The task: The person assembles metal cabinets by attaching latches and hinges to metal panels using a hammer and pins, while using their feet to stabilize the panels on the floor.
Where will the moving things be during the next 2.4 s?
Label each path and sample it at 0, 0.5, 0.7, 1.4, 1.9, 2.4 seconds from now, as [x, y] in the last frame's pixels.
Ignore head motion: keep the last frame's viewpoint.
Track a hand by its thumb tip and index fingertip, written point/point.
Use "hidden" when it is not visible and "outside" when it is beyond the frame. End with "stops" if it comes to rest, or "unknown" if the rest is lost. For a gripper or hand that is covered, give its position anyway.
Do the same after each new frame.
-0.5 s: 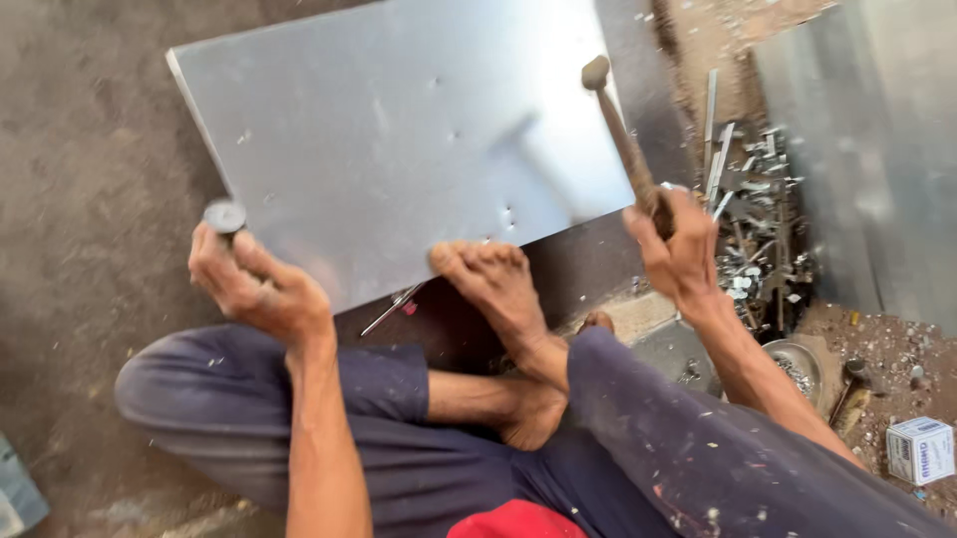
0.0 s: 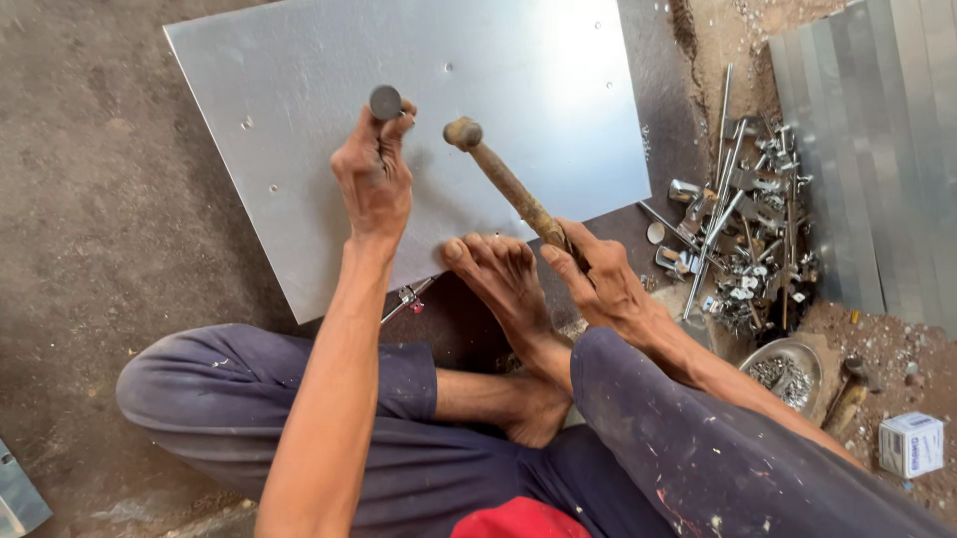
ball-peen hammer with wooden handle: [510, 187] [559, 146] [745, 125] [585, 139] [551, 162] [615, 311]
round-headed steel punch: [386, 109] [436, 125] [436, 128] [452, 115] [456, 122] [414, 288]
left hand: [406, 116]/[406, 114] [438, 134]/[434, 127] [443, 138]/[439, 130] [457, 129]/[458, 123] [462, 131]/[463, 124] [418, 302]/[415, 299]
right hand: [548, 255]/[550, 225] [596, 237]/[588, 218] [645, 250]/[628, 218] [609, 247]/[600, 237] [592, 247]/[592, 232] [642, 348]/[643, 325]

